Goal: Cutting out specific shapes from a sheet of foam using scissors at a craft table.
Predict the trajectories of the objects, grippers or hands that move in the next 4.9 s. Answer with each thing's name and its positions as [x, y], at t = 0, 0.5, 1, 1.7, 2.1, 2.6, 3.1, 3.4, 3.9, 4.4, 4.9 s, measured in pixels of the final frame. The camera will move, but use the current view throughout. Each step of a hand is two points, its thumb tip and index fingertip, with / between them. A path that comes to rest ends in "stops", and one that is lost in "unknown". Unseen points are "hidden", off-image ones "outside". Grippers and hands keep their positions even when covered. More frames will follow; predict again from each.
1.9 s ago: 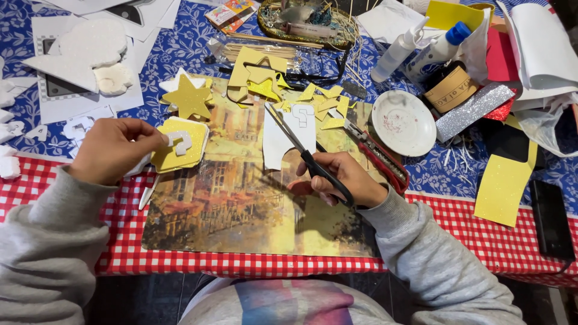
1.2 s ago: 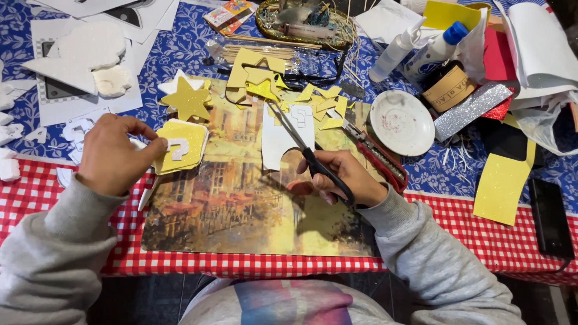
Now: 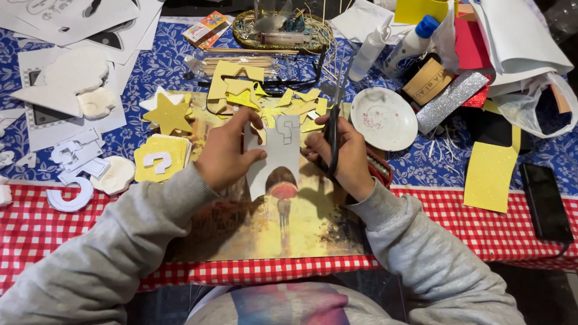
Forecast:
black-handled scissors: [333, 119] [316, 145] [427, 92] [291, 176] stops
white foam sheet with traced outline: [274, 149] [281, 178] [271, 101] [234, 128] [236, 134] [236, 134] [236, 137] [234, 131] [232, 118] [239, 100] [241, 98]
left hand: [266, 156]/[258, 127] [262, 153]/[264, 135] [249, 141]/[250, 133] [268, 165]/[272, 164] [272, 168]/[276, 165] [272, 170]/[277, 166] [271, 171]/[276, 168] [267, 169]/[273, 168] [263, 167]/[264, 156] [256, 161]/[253, 144] [253, 158]/[250, 142]
right hand: [314, 132]/[317, 125] [308, 174]/[301, 142] [383, 104]/[387, 89] [293, 203]/[273, 184] [291, 198]/[274, 178] [290, 200]/[274, 178] [290, 198]/[277, 183] [289, 203]/[282, 190] [289, 202]/[281, 179] [286, 201]/[279, 178] [284, 205]/[280, 182]

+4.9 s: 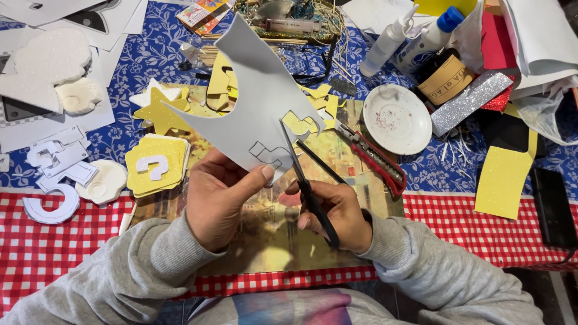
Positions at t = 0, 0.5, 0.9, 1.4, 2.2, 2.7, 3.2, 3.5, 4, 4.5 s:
white foam sheet with traced outline: [256, 107] [267, 104] [268, 104] [271, 105] [289, 115] [295, 119] [307, 131] [305, 142] [302, 132] [305, 141]
left hand: [265, 172]/[260, 151] [259, 165]/[249, 158] [257, 164]/[243, 158] [262, 163]/[254, 146] [262, 165]/[254, 161] [259, 164]/[253, 157] [251, 160]/[249, 148] stops
right hand: [298, 223]/[291, 193] [300, 224]/[290, 196] [297, 226]/[289, 195] [295, 223]/[286, 200] [302, 224]/[287, 201] [302, 228]/[290, 198] stops

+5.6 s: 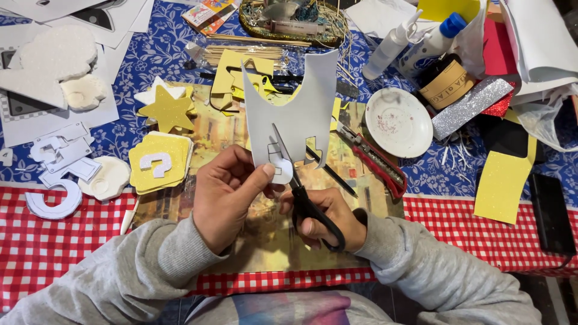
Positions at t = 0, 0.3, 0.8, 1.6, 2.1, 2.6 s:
white foam sheet with traced outline: [289, 123] [296, 125] [300, 128] [283, 116] stops
left hand: [267, 170]/[259, 173] [265, 165]/[263, 166] [260, 162]/[259, 163] [270, 168]/[274, 162] stops
right hand: [306, 225]/[284, 211] [302, 226]/[284, 207] [300, 227]/[285, 208] [296, 223]/[285, 208] stops

